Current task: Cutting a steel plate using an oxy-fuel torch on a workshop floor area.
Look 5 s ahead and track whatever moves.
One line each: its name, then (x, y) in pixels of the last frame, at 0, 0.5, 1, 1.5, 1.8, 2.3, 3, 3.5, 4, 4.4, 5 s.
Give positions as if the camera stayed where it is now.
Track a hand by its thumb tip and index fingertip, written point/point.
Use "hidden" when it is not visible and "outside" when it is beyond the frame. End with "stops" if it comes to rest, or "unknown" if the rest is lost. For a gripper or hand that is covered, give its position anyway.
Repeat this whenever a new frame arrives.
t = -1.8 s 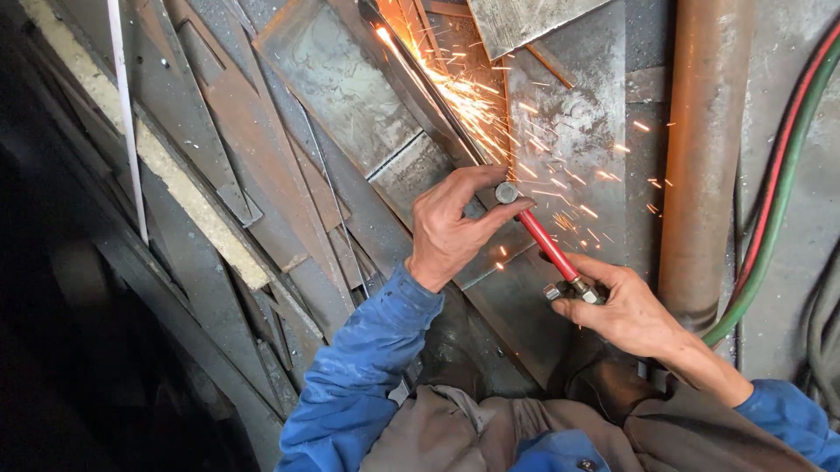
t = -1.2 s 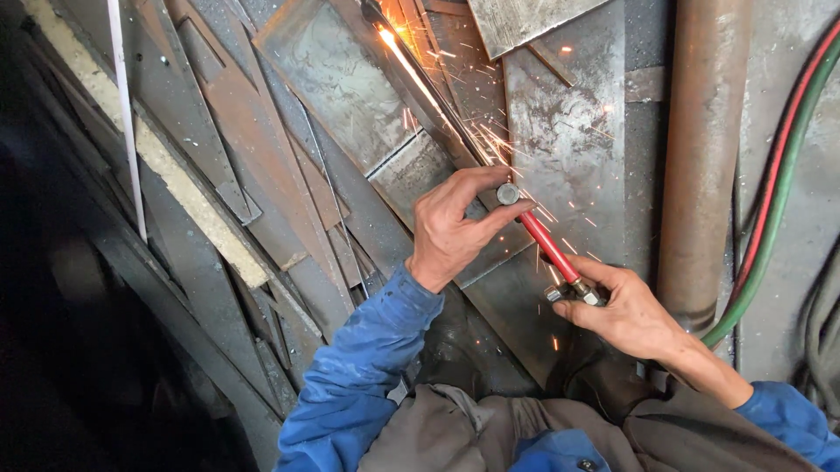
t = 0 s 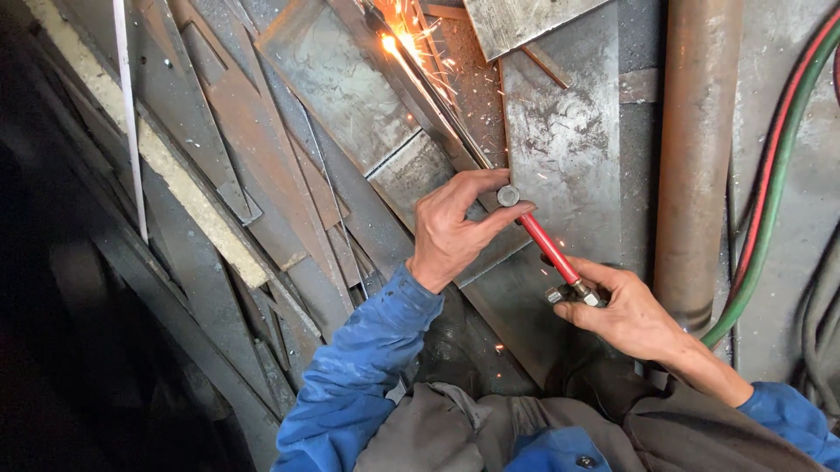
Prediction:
right hand: (562, 311)/(552, 269) (560, 310)/(552, 272) (562, 312)/(553, 276) (564, 317)/(556, 276) (563, 318)/(557, 274) (566, 320)/(559, 285) (567, 319)/(560, 280) (567, 322)/(556, 283) stops

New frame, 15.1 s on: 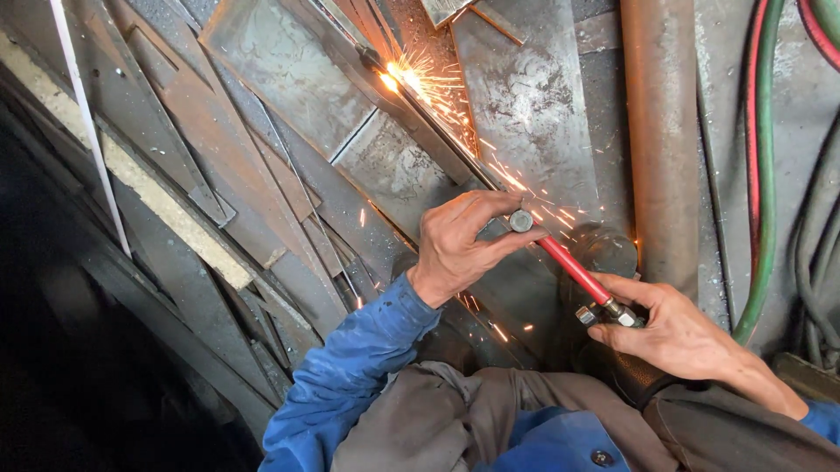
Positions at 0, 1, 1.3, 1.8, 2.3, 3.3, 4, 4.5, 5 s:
oxy-fuel cutting torch with red handle: (521, 222) (521, 222) (521, 223) (521, 225) (521, 226) (521, 228) (521, 227) (525, 226) (641, 231)
left hand: (536, 232)/(514, 205) (535, 234)/(511, 208) (535, 234)/(511, 208) (537, 237)/(512, 209) (536, 238)/(510, 211) (537, 241)/(511, 213) (535, 239)/(509, 212) (536, 243)/(513, 213) (332, 176)/(344, 176)
right hand: (590, 333)/(573, 280) (591, 334)/(574, 283) (592, 335)/(575, 282) (591, 337)/(577, 283) (590, 338)/(576, 288) (592, 340)/(575, 289) (593, 339)/(576, 291) (590, 341)/(573, 295) (627, 381)/(624, 337)

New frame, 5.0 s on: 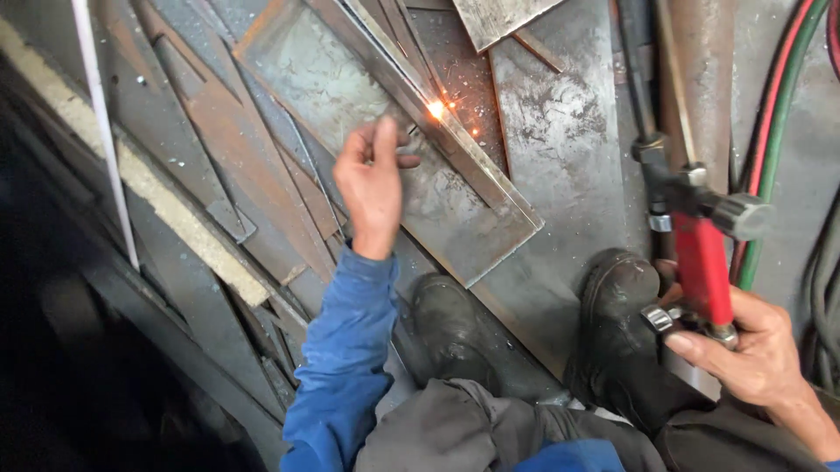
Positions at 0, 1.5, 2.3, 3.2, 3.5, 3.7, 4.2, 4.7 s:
oxy-fuel cutting torch with red handle: (685, 190) (612, 199) (621, 193) (616, 197) (612, 201) (609, 200) (604, 206) (596, 204)
rusty steel guide bar with handle: (404, 100) (455, 153) (479, 202) (430, 123) (429, 126) stops
left hand: (391, 124)/(399, 129) (480, 167)/(487, 180) (484, 198)/(498, 215) (442, 116)/(461, 127) stops
right hand: (672, 340)/(668, 297) (654, 320)/(648, 255) (661, 307)/(660, 253) (647, 300)/(647, 243) (647, 298)/(643, 240) (647, 297)/(642, 241) (645, 299)/(640, 244) (642, 300)/(634, 245)

